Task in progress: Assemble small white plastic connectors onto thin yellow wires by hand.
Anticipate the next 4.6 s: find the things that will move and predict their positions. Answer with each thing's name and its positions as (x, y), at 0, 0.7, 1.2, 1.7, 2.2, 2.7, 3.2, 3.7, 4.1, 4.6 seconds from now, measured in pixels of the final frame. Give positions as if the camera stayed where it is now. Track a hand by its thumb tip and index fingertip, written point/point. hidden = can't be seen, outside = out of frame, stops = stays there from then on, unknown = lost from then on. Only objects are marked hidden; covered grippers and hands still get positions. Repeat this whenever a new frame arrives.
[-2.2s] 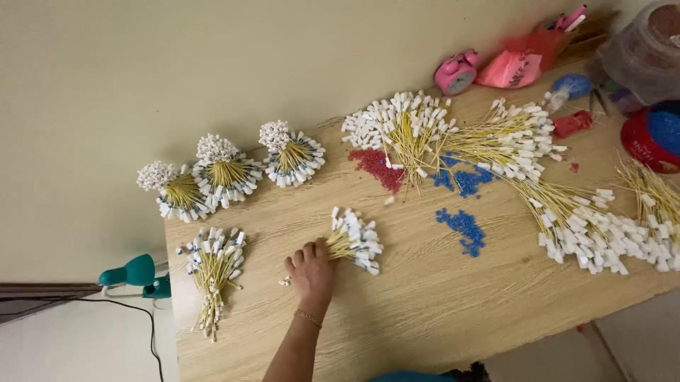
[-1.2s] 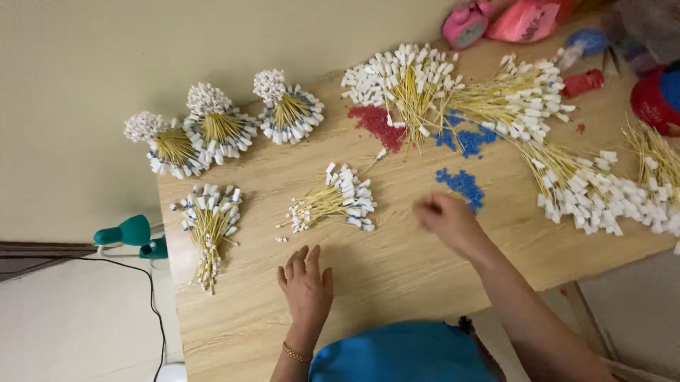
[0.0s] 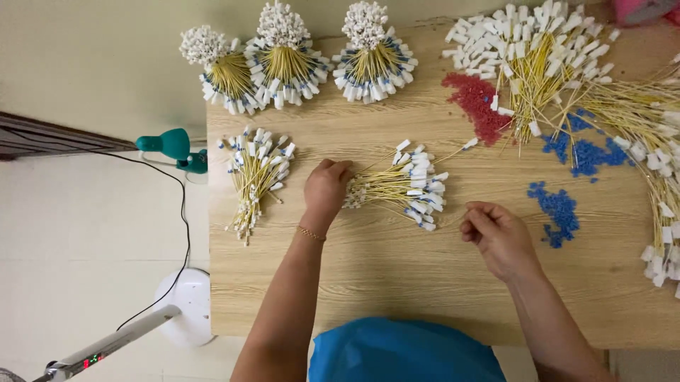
yellow wire with white connector: hidden (395, 217) (411, 250) (415, 250) (412, 249) (413, 243) (412, 243) (410, 241) (414, 236) (417, 234)
left hand: (349, 172)/(347, 167) (361, 205)/(367, 197) (374, 234)/(386, 235) (381, 240)/(392, 245) (382, 237)/(392, 243) (381, 235)/(392, 242) (382, 235)/(393, 242) (378, 233)/(389, 239) (385, 233)/(397, 236) (386, 222)/(400, 231)
right hand: (476, 210)/(470, 209) (415, 233)/(413, 224) (404, 259)/(405, 251) (404, 253)/(402, 245) (400, 252)/(399, 243) (400, 250)/(398, 240) (399, 250)/(397, 239) (400, 248)/(397, 239) (404, 241)/(403, 234) (411, 241)/(408, 232)

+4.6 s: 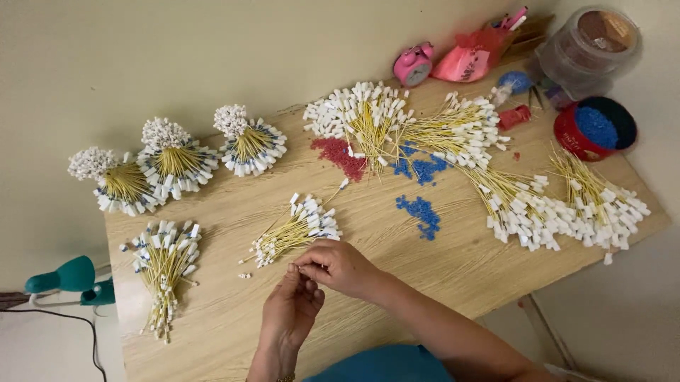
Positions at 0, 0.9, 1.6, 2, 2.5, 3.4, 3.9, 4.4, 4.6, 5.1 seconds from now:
yellow wire with white connector: (311, 266) (305, 265) (321, 287) (329, 294) (326, 293) (292, 282) (295, 282) (297, 282) (302, 282) (303, 281)
left hand: (288, 267)/(301, 270) (282, 271)/(282, 264) (290, 304)/(289, 297) (296, 308)/(297, 303) (299, 303)/(301, 299) (272, 282)/(274, 273) (278, 284)/(279, 275) (283, 284)/(282, 274) (285, 285)/(282, 273) (290, 284)/(285, 271)
right hand: (302, 272)/(299, 265) (299, 272)/(294, 263) (349, 230)/(351, 226) (337, 188)/(340, 184) (327, 179)/(334, 179) (297, 280)/(291, 279) (294, 289)/(288, 284) (290, 287)/(287, 282) (292, 290)/(292, 283) (295, 288)/(294, 282)

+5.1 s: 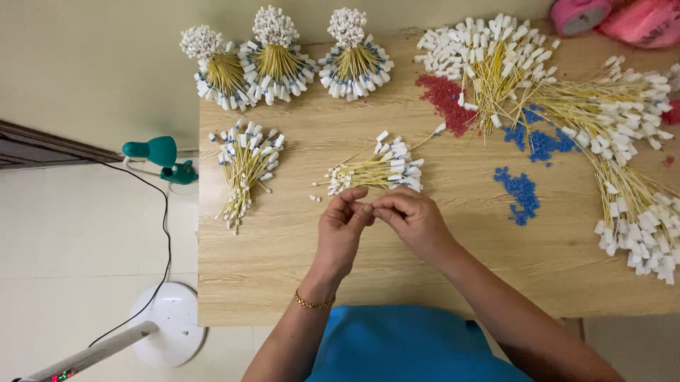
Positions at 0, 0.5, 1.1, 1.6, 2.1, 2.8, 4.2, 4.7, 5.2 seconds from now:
yellow wire with white connector: (385, 208) (382, 220) (396, 240) stops
yellow wire with white connector: hidden hidden hidden hidden (345, 163) (368, 195) (381, 236) (400, 234) (400, 234)
left hand: (368, 208)/(366, 194) (369, 223)/(369, 209) (330, 208)/(328, 207) (331, 176)/(331, 173) (326, 178)/(325, 175) (348, 193)/(346, 184) (366, 239)/(364, 221) (333, 195)/(331, 189) (344, 185)/(342, 182)
right hand: (377, 212)/(377, 206) (378, 217)/(375, 215) (368, 114)/(373, 109) (371, 112)/(375, 109) (372, 117)/(379, 115) (369, 197)/(362, 192) (373, 238)/(372, 235) (383, 225)/(381, 218) (451, 130)/(453, 126)

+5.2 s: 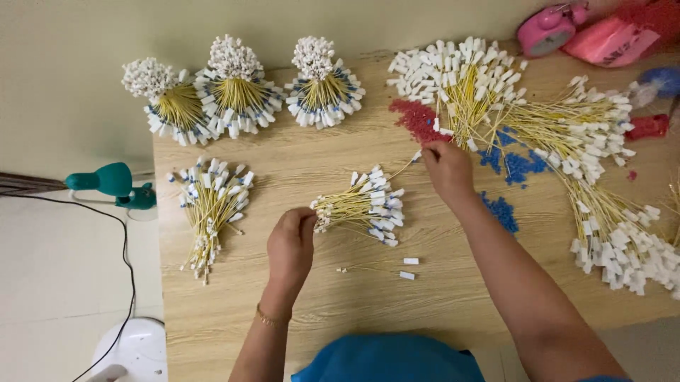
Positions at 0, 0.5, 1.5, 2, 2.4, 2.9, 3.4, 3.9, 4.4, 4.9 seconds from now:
yellow wire with white connector: (351, 222) (352, 226) (365, 255) (366, 260) (364, 263) (381, 260) stops
yellow wire with white connector: hidden hidden hidden hidden hidden hidden hidden hidden (374, 214) (363, 224)
yellow wire with white connector: (401, 170) (401, 170) (401, 170) (401, 170) (401, 170) (401, 170) (401, 170) (395, 184) (390, 198) hidden
left hand: (314, 218)/(312, 215) (314, 242)/(315, 234) (342, 248)/(336, 232) (344, 255)/(340, 236) (343, 261)/(339, 239) (327, 239)/(324, 231) (340, 191)/(337, 188) (333, 194)/(331, 188) (357, 211)/(359, 209) (329, 230)/(332, 224)
right hand: (424, 150)/(426, 145) (411, 138)/(418, 139) (358, 254)/(357, 244) (354, 262)/(359, 251) (357, 266)/(354, 261) (353, 264)/(351, 258) (423, 176)/(423, 169) (418, 171)/(419, 166) (406, 200)/(409, 194) (459, 166)/(456, 156)

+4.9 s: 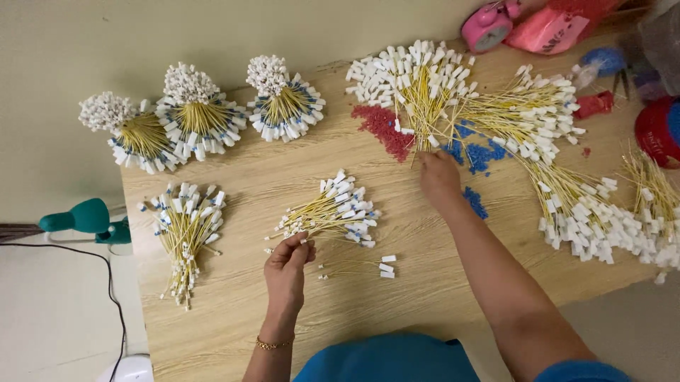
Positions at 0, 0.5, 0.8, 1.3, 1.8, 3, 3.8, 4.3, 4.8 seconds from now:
yellow wire with white connector: (336, 233) (337, 238) (337, 240) (338, 247) (344, 241) (339, 259) (341, 271) (360, 266) (360, 266)
left hand: (302, 244)/(305, 238) (305, 249)/(307, 239) (306, 255)/(311, 249) (313, 263)/(315, 257) (310, 260)/(314, 253) (317, 272)/(312, 252) (318, 281)/(316, 263) (297, 241)/(294, 241) (302, 246)/(296, 245)
right hand: (423, 164)/(419, 155) (417, 182)/(420, 178) (409, 179)/(415, 179) (409, 184)/(415, 179) (377, 209)/(383, 210) (326, 274)/(329, 266) (328, 281)/(325, 277) (394, 211)/(395, 204) (421, 181)/(426, 179)

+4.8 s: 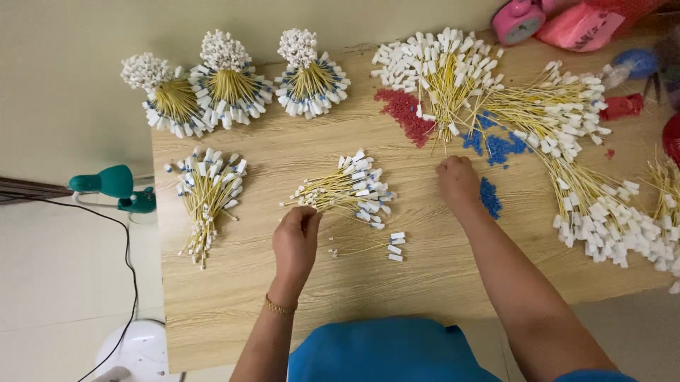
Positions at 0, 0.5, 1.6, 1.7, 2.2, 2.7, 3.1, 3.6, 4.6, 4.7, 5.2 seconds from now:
yellow wire with white connector: (348, 211) (342, 216) (349, 229) (348, 229) (349, 233) (354, 245) (387, 253) (387, 253) hidden hidden hidden
yellow wire with white connector: hidden hidden hidden hidden hidden hidden hidden (372, 202) (354, 210) (350, 215) (348, 224)
left hand: (318, 215)/(312, 213) (303, 227)/(304, 222) (327, 234)/(319, 215) (328, 235)/(320, 216) (329, 237)/(322, 215) (335, 249)/(332, 230) (343, 191)/(343, 184) (355, 195)/(352, 192) (324, 219)/(327, 214) (324, 220)/(326, 215) (326, 226)/(325, 214)
right hand: (438, 167)/(443, 166) (403, 185)/(400, 184) (337, 237)/(335, 228) (337, 237)/(336, 230) (337, 239)/(338, 231) (343, 251)/(339, 246) (387, 213)/(387, 207) (482, 159)/(489, 158) (353, 224)/(348, 220) (348, 229)/(343, 226) (342, 231)/(341, 223)

